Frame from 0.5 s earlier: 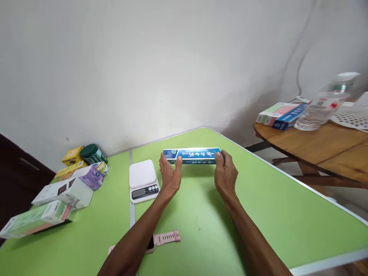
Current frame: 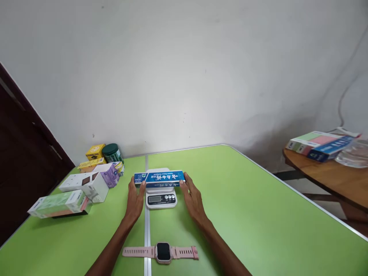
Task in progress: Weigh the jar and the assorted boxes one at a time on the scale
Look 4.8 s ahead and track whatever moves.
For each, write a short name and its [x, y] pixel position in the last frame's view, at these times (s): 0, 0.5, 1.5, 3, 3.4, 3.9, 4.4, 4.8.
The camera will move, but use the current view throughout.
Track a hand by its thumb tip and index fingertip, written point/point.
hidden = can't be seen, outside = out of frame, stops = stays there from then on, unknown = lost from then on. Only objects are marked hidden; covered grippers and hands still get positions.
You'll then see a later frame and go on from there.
blue toothpaste box: [160, 179] [160, 180] [145, 182] [58, 200] stops
white box with brown squares: [85, 186] [85, 186] [85, 186] [85, 186] [85, 186] [85, 182] [105, 188] [142, 172]
left hand: [143, 181]/[134, 176] [130, 183]/[131, 179] [117, 191]/[113, 182] [45, 206]/[23, 210] [37, 205]/[19, 209] [78, 165]/[70, 174] [101, 166]/[95, 175] [131, 158]/[124, 169]
right hand: [181, 180]/[182, 171] [193, 172]/[189, 174] [165, 188]/[171, 177] unknown

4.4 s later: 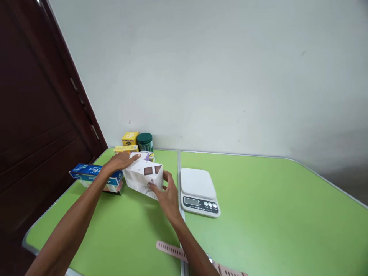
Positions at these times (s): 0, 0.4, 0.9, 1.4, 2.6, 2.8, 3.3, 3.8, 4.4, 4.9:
white box with brown squares: [143, 176] [188, 170] [200, 173] [199, 173] [255, 148] [256, 147] [243, 144] [243, 149] stops
left hand: [140, 152]/[132, 159] [176, 151]/[165, 161] [178, 159]/[177, 164] [167, 175]/[170, 176] [250, 156]/[236, 143] [255, 154]/[243, 143] unknown
right hand: [151, 182]/[160, 170] [201, 178]/[205, 163] [239, 178]/[226, 169] [250, 186]/[231, 188] [268, 163]/[275, 158] [264, 160]/[273, 154] [247, 155]/[263, 150] [258, 177]/[268, 171] [155, 192]/[158, 184] [105, 184]/[120, 162]

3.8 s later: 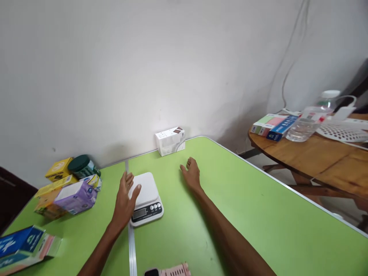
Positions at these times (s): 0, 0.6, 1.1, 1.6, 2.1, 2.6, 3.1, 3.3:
blue toothpaste box: [14, 245] [14, 245] [1, 254] [29, 230] [60, 205] [139, 186] [176, 158] [176, 158]
left hand: [139, 184]/[128, 171] outside outside outside outside/[17, 222] [108, 205]/[110, 193] [99, 205]/[112, 200] [104, 208]/[110, 198]
right hand: [181, 164]/[186, 155] [81, 238]/[91, 222] [3, 272]/[36, 218] [51, 233]/[72, 196] [88, 206]/[99, 180] [153, 189]/[156, 173] [174, 175]/[165, 176] [173, 180]/[166, 178]

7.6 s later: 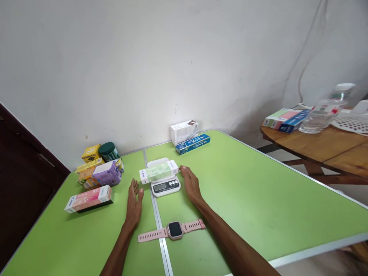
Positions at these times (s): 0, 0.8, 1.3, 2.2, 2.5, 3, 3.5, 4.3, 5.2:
light green and white box: [159, 171] [192, 145] [195, 137] stops
pink and white box: [89, 199] [89, 199] [89, 199] [89, 199] [89, 199] [97, 197] [104, 190] [160, 170] [168, 159]
left hand: [141, 187]/[134, 179] [187, 157]/[175, 145] unknown
right hand: [184, 167]/[178, 170] [213, 143]/[209, 141] [210, 133]/[214, 131] [216, 156]/[210, 159] [181, 169]/[179, 166] [104, 198]/[114, 185] [114, 190]/[123, 176] [185, 161]/[181, 160] [185, 160]/[184, 152]

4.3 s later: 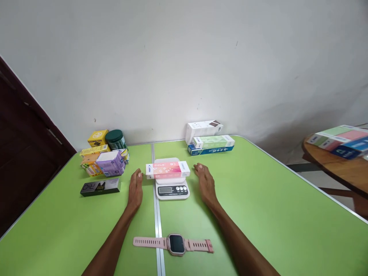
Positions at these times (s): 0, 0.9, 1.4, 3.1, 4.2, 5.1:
pink and white box: [167, 169] [180, 161] [215, 134] [212, 138] stops
black and silver box: [101, 187] [101, 187] [101, 187] [105, 190] [170, 167] [171, 168]
left hand: [139, 174]/[140, 169] [165, 175]/[159, 161] [207, 140]/[197, 133] [84, 188]/[81, 188] [145, 168]/[145, 165] [156, 177]/[147, 163]
right hand: [200, 166]/[194, 164] [202, 166]/[201, 157] [235, 131]/[230, 130] [110, 197]/[122, 177] [198, 169]/[196, 167] [190, 175]/[189, 165]

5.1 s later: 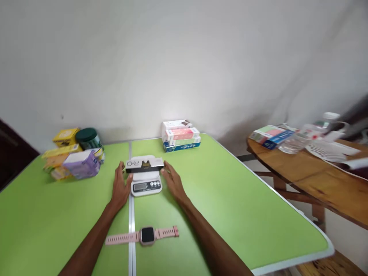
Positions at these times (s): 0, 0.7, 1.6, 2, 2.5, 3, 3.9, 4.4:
black and silver box: [145, 165] [147, 165] [184, 127] [181, 129] stops
purple and white pack: [82, 164] [82, 164] [82, 164] [82, 164] [82, 164] [83, 167] [143, 161] [142, 161]
left hand: [131, 174]/[122, 162] [134, 177]/[127, 165] [178, 136]/[169, 125] [146, 177]/[144, 166] [75, 189]/[71, 185] [84, 178]/[74, 173] [142, 178]/[133, 163] [120, 173]/[118, 169]
right hand: [161, 170]/[162, 161] [165, 170]/[164, 160] [200, 126]/[200, 123] [184, 168]/[183, 166] [124, 177]/[127, 171] [79, 174]/[88, 162] [146, 168]/[148, 157] [166, 165]/[165, 164]

